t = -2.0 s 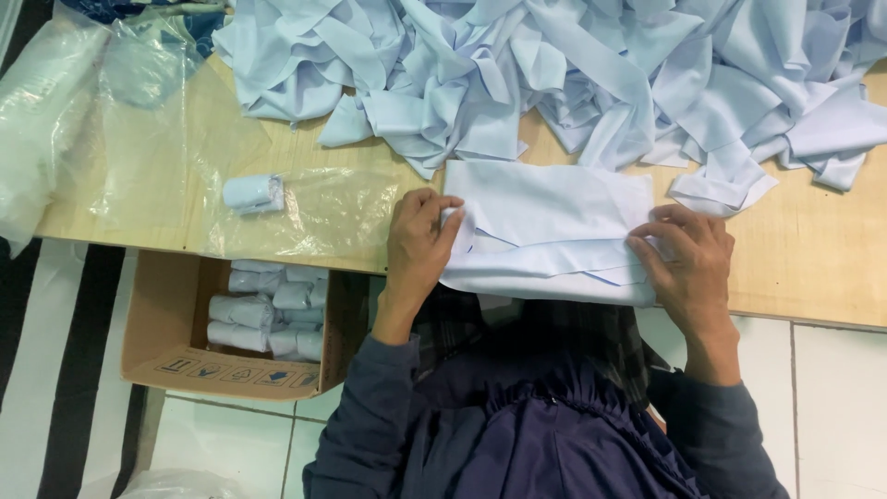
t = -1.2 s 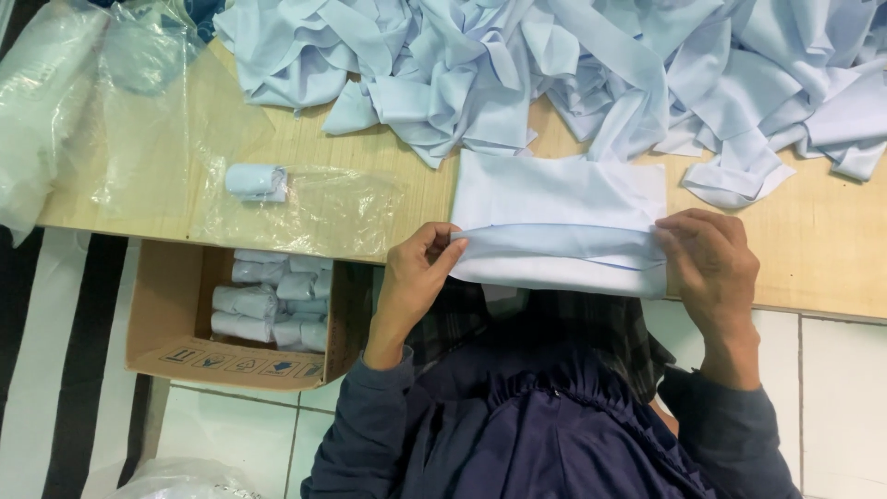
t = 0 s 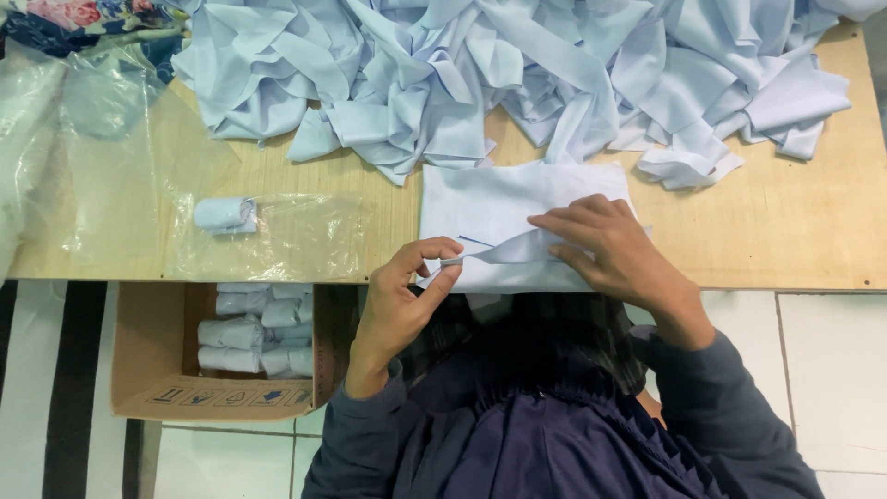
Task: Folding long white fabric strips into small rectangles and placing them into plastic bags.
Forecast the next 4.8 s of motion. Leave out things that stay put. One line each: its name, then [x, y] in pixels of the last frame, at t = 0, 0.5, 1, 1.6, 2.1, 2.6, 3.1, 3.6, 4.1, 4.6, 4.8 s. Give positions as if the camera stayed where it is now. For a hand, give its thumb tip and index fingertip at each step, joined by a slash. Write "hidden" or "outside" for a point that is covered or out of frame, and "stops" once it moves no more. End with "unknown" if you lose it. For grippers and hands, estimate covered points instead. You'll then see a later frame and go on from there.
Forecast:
left hand: [461, 265]/[459, 259] [432, 255]/[431, 250] [430, 257]/[425, 255] [427, 245]/[418, 236] [421, 196]/[414, 199] [419, 208]/[398, 185] [499, 217]/[493, 200] [513, 218]/[510, 208] [582, 254]/[581, 230] [562, 263]/[564, 239] [501, 284]/[505, 259]
right hand: [550, 246]/[536, 225] [607, 263]/[600, 254] [619, 263]/[615, 236] [620, 220]/[616, 204] [609, 187]/[631, 161] [624, 204]/[635, 201] [649, 263]/[619, 251] [638, 214]/[639, 210] [601, 172]/[605, 169] [608, 184]/[608, 168] [605, 238]/[604, 230]

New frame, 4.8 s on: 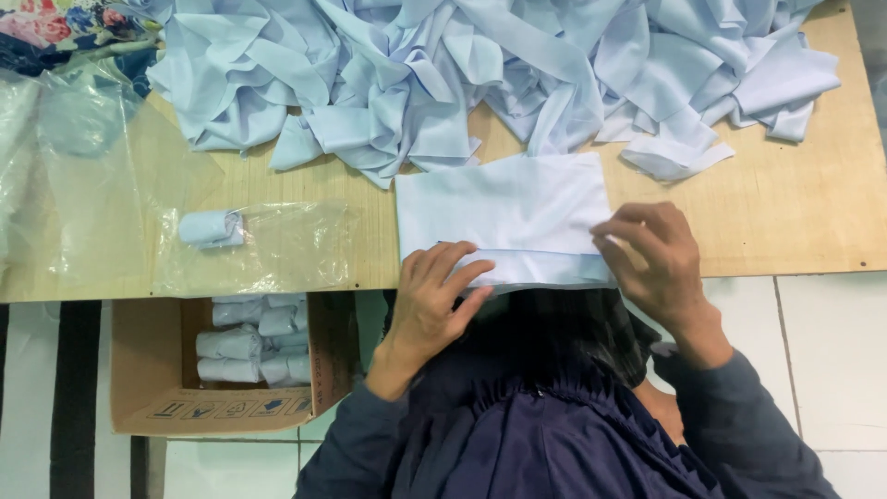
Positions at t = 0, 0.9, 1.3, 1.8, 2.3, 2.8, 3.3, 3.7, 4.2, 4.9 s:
long white fabric strip: [565, 116] [565, 116] [565, 116] [565, 116] [565, 116] [565, 116] [565, 116] [565, 116] [565, 116] [589, 123]
left hand: [492, 286]/[495, 261] [417, 278]/[429, 263] [414, 251]/[415, 231] [420, 240]/[417, 205] [414, 210]/[411, 200] [409, 237]/[420, 223] [397, 243]/[421, 233] [400, 240]/[421, 234] [545, 244]/[551, 222] [546, 239]/[551, 220]
right hand: [596, 235]/[594, 228] [613, 259]/[603, 242] [611, 234]/[608, 206] [598, 219]/[601, 182] [584, 186]/[591, 168] [616, 212]/[608, 197] [616, 235]/[604, 225] [615, 239]/[599, 228] [619, 241]/[596, 226] [663, 72]/[658, 73]

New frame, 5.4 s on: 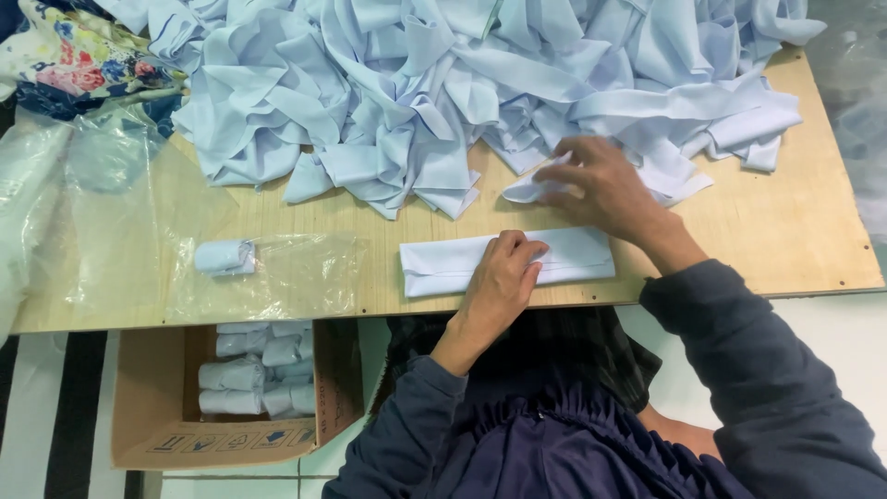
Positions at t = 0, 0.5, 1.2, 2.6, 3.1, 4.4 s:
white fabric piece: [506, 261] [506, 258] [504, 263] [475, 266] [479, 265] [465, 268]
long white fabric strip: [557, 176] [652, 153] [660, 169] stops
left hand: [538, 265]/[543, 247] [536, 267]/[542, 246] [550, 268]/[558, 249] [530, 261]/[535, 243] [530, 258]/[530, 240] [502, 244]/[511, 229]
right hand: [544, 195]/[540, 175] [665, 129]/[650, 126] [593, 244]/[603, 235] [568, 256]/[556, 197] [533, 278]/[568, 253] [533, 263]/[508, 263]

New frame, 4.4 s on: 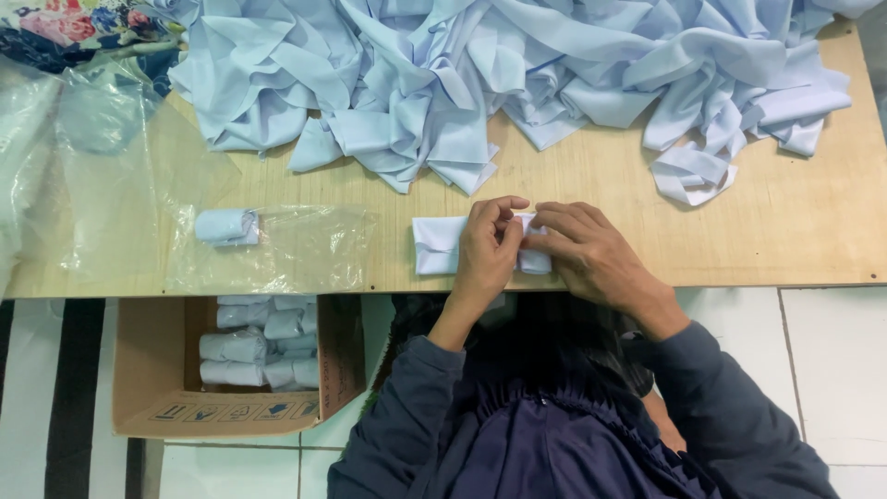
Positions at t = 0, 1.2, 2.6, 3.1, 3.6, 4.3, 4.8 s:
white fabric piece: [478, 244] [527, 242] [521, 237] [523, 237] [520, 229] [518, 229] [506, 208]
left hand: [519, 220]/[528, 205] [523, 239]/[537, 229] [517, 232]/[527, 209] [519, 206]/[509, 210] [512, 213]/[505, 201] [506, 214]/[507, 206] [455, 222]/[461, 215]
right hand: [550, 242]/[525, 240] [567, 287]/[551, 276] [545, 270]/[533, 255] [540, 267]/[529, 252] [537, 241]/[524, 233] [535, 255]/[521, 230] [519, 207]/[516, 197]

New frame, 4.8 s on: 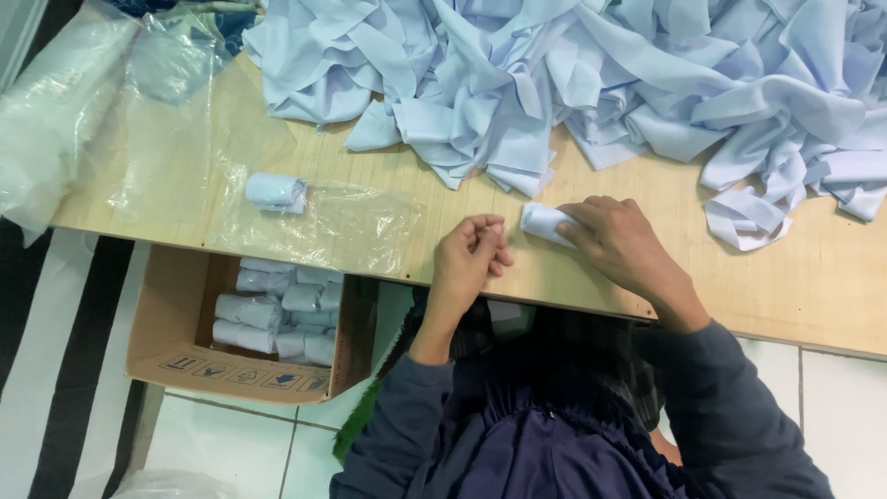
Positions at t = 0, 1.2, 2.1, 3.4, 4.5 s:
white fabric piece: [549, 225] [439, 283] [436, 299] [489, 245] [393, 249]
clear plastic bag: [319, 225] [319, 225] [319, 225] [408, 235] [389, 238]
small white fabric roll: [276, 193] [276, 193] [276, 193] [366, 213] [346, 203]
left hand: [497, 229]/[502, 224] [467, 299]/[452, 255] [454, 310]/[461, 273] [504, 239]/[501, 227] [445, 268]/[419, 230]
right hand: [563, 226]/[560, 215] [466, 283]/[469, 261] [480, 303]/[472, 273] [512, 239]/[527, 210] [433, 243]/[455, 238]

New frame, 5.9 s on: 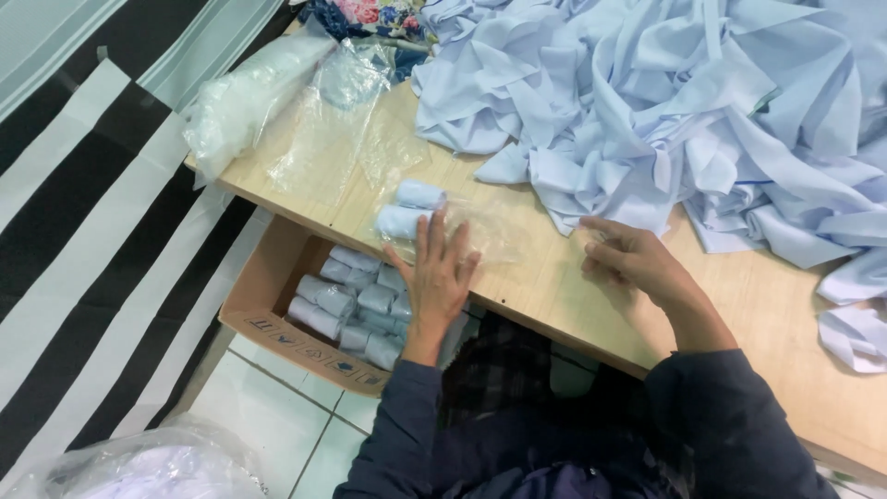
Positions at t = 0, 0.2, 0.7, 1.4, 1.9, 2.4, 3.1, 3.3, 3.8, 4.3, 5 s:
white fabric piece: [402, 223] [387, 207] [376, 220] stops
clear plastic bag: [446, 229] [436, 210] [419, 214] stops
small white fabric roll: [420, 195] [406, 181] [391, 189] stops
white fabric piece: hidden hidden [634, 200] [603, 207] [618, 208] [671, 192] [672, 264] [699, 319] [736, 361] [751, 381] [748, 377]
left hand: [478, 253]/[465, 224] [471, 226]/[453, 204] [555, 196]/[558, 170] [503, 147]/[505, 144] [579, 222]/[589, 199] [561, 168]/[571, 143] [576, 108]/[571, 102] [551, 123]/[563, 80] [670, 332]/[654, 316] [681, 398]/[734, 357] [657, 303]/[652, 294]
right hand: [589, 250]/[582, 222] [614, 213]/[611, 190] [679, 191]/[678, 182] [644, 209]/[630, 174] [654, 199]/[654, 191] [754, 203]/[738, 189] [762, 292]/[739, 295] [813, 376]/[786, 385] [775, 416]/[797, 388] [725, 386]/[742, 361] [881, 397]/[880, 351]

